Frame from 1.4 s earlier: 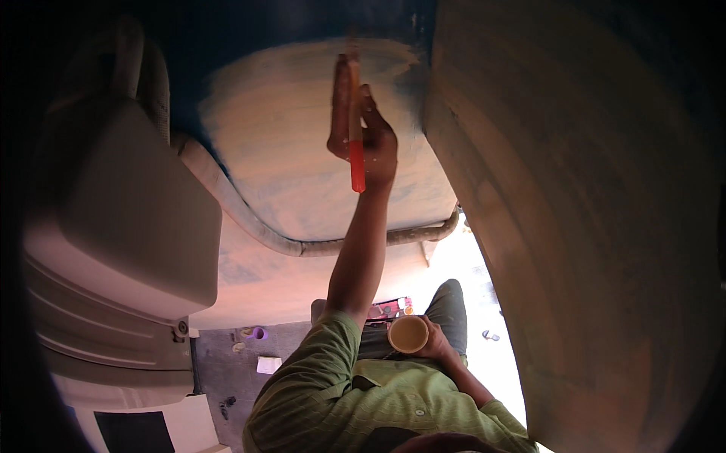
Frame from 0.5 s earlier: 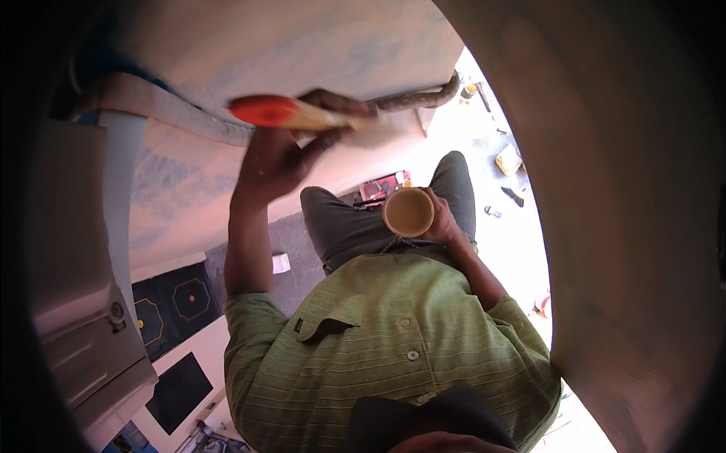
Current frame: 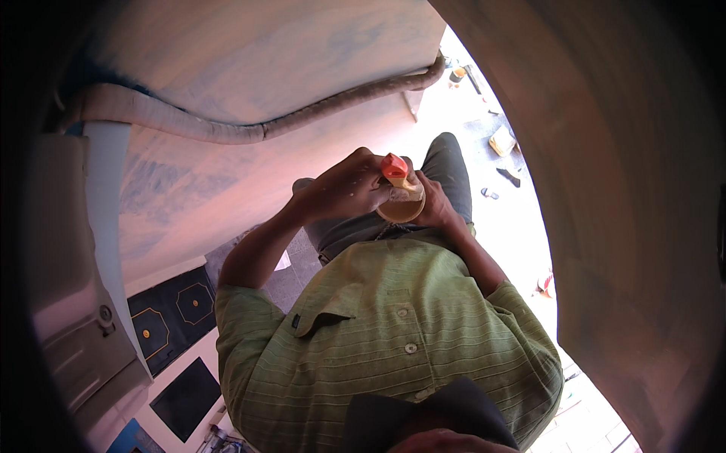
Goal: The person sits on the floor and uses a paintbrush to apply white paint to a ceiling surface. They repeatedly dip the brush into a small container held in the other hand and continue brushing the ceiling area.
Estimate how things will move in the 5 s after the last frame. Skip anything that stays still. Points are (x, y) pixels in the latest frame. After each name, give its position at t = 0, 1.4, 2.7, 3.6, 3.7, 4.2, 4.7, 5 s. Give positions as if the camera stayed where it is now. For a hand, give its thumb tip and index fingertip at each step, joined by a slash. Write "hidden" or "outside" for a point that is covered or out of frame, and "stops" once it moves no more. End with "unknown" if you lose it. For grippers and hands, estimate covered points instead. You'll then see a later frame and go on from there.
red-tipped paintbrush: (400, 185) (408, 202) (403, 210) (395, 219) (393, 224) (389, 221) (392, 225) (383, 215)
small round paint cup: (402, 202) (418, 184) (416, 183) (412, 177) (415, 177) (410, 172) stops
left hand: (399, 195)/(406, 176) (405, 210)/(424, 192) (395, 219)/(415, 204) (400, 227)/(412, 214) (399, 230)/(409, 216) (397, 230)/(406, 215) (398, 232)/(409, 218) (394, 228)/(402, 208)
right hand: (396, 216)/(400, 175) (400, 206)/(411, 169) (400, 205)/(412, 168) (399, 199)/(412, 160) (398, 200)/(412, 159) (396, 191)/(410, 155) stops

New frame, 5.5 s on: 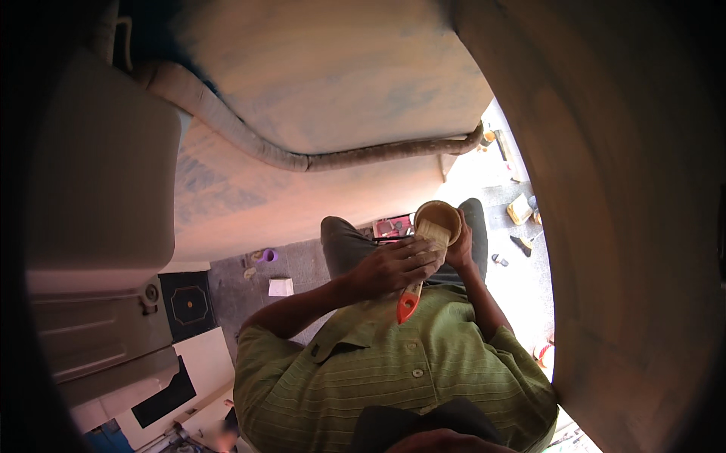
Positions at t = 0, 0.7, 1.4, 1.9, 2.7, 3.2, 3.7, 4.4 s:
red-tipped paintbrush: (421, 270) (303, 176) (261, 107) (375, 103) (427, 93) (235, 102) (423, 80) (313, 62)
small round paint cup: (438, 224) (439, 223) (439, 239) (452, 241) (457, 241) (450, 241) (458, 243) (451, 245)
left hand: (423, 279)/(437, 264) (316, 171)/(306, 157) (270, 97)/(257, 89) (378, 97)/(370, 82) (425, 88)/(422, 71) (239, 94)/(227, 86) (421, 74)/(417, 55) (320, 55)/(308, 43)
right hand: (423, 239)/(441, 208) (419, 235)/(439, 208) (422, 251)/(442, 220) (433, 253)/(453, 224) (436, 252)/(460, 223) (429, 254)/(449, 226) (436, 254)/(459, 228) (431, 257)/(451, 227)

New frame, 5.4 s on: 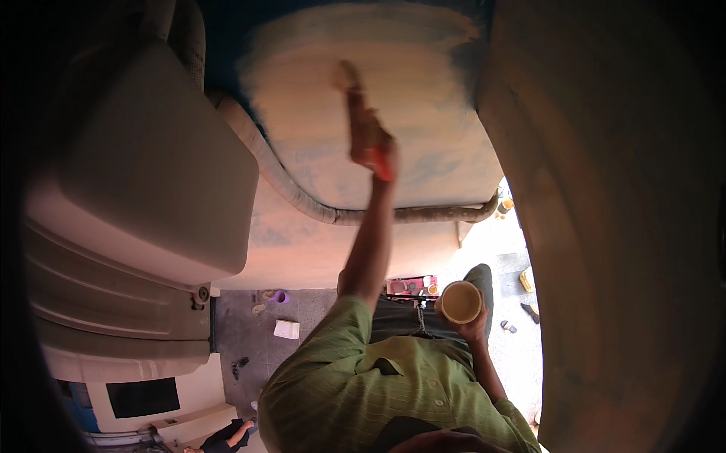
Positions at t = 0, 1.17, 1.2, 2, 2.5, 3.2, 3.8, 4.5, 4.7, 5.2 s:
red-tipped paintbrush: (365, 120) (444, 107) (452, 110) (400, 81) (276, 95) (430, 86) (360, 70) (397, 74) (447, 80) (442, 58)
left hand: (370, 112)/(358, 98) (449, 97)/(445, 78) (452, 99)/(448, 81) (402, 72)/(391, 50) (288, 76)/(273, 62) (428, 70)/(424, 42) (366, 61)/(356, 42) (402, 59)/(393, 39) (447, 71)/(448, 50) (454, 61)/(470, 44)

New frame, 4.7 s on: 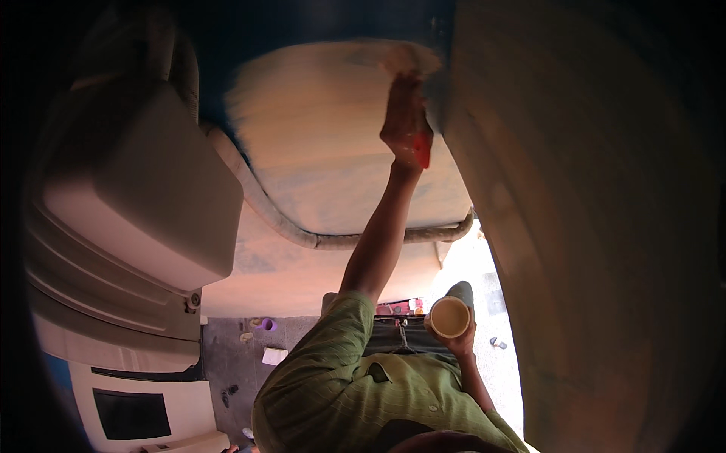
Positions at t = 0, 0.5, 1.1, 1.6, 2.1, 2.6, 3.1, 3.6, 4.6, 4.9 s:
red-tipped paintbrush: (415, 108) (409, 88) (420, 132) (441, 82) (429, 112) (428, 143) (364, 144) (419, 103) (362, 103) (432, 117)
left hand: (416, 99)/(415, 80) (421, 89)/(434, 73) (421, 145)/(431, 147) (444, 82)/(465, 64) (422, 127)/(443, 126) (429, 146)/(444, 134) (372, 143)/(374, 125) (422, 99)/(419, 77) (367, 93)/(359, 74) (433, 112)/(434, 89)
right hand: (429, 326)/(451, 302) (433, 327)/(454, 306) (431, 329)/(455, 306) (433, 330)/(457, 308) (437, 332)/(461, 310) (434, 331)/(457, 309) (437, 328)/(458, 308) (437, 328)/(459, 308) (437, 328)/(459, 306) (442, 328)/(466, 308)

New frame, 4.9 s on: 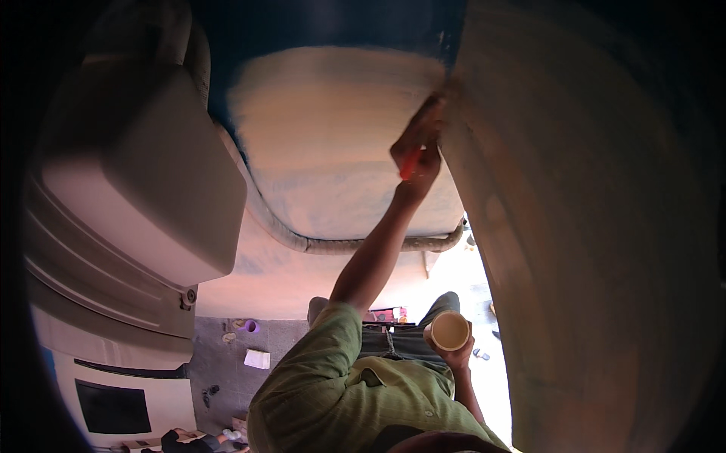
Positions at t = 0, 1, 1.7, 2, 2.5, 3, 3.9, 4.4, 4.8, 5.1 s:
red-tipped paintbrush: (429, 130) (389, 102) (242, 122) (308, 111) (313, 120) (216, 132) (219, 130) (265, 131) (345, 107) (374, 126)
left hand: (430, 125)/(433, 102) (409, 104)/(401, 84) (250, 110)/(243, 98) (321, 104)/(311, 85) (321, 109)/(318, 94) (223, 115)/(216, 111) (239, 114)/(224, 105) (273, 115)/(273, 101) (351, 98)/(341, 79) (381, 115)/(381, 94)

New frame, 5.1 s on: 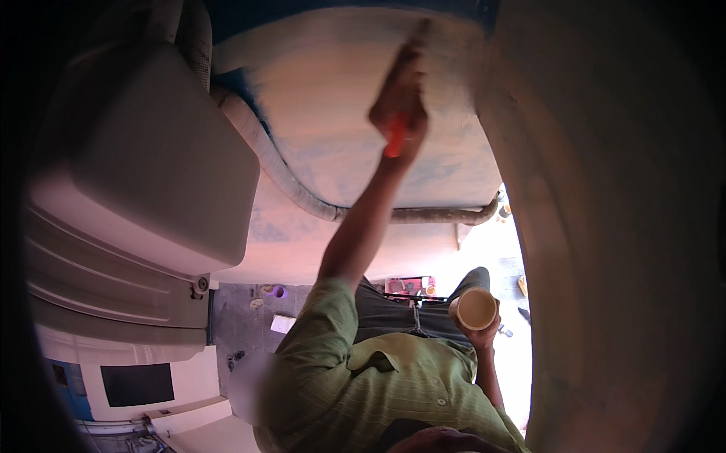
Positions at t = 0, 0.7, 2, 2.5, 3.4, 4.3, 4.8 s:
red-tipped paintbrush: (408, 91) (226, 104) (284, 122) (263, 121) (264, 112) (304, 174) (270, 112)
left hand: (416, 79)/(415, 56) (239, 104)/(230, 103) (288, 111)/(278, 98) (269, 114)/(263, 102) (271, 99)/(258, 88) (307, 172)/(294, 159) (274, 100)/(258, 85)

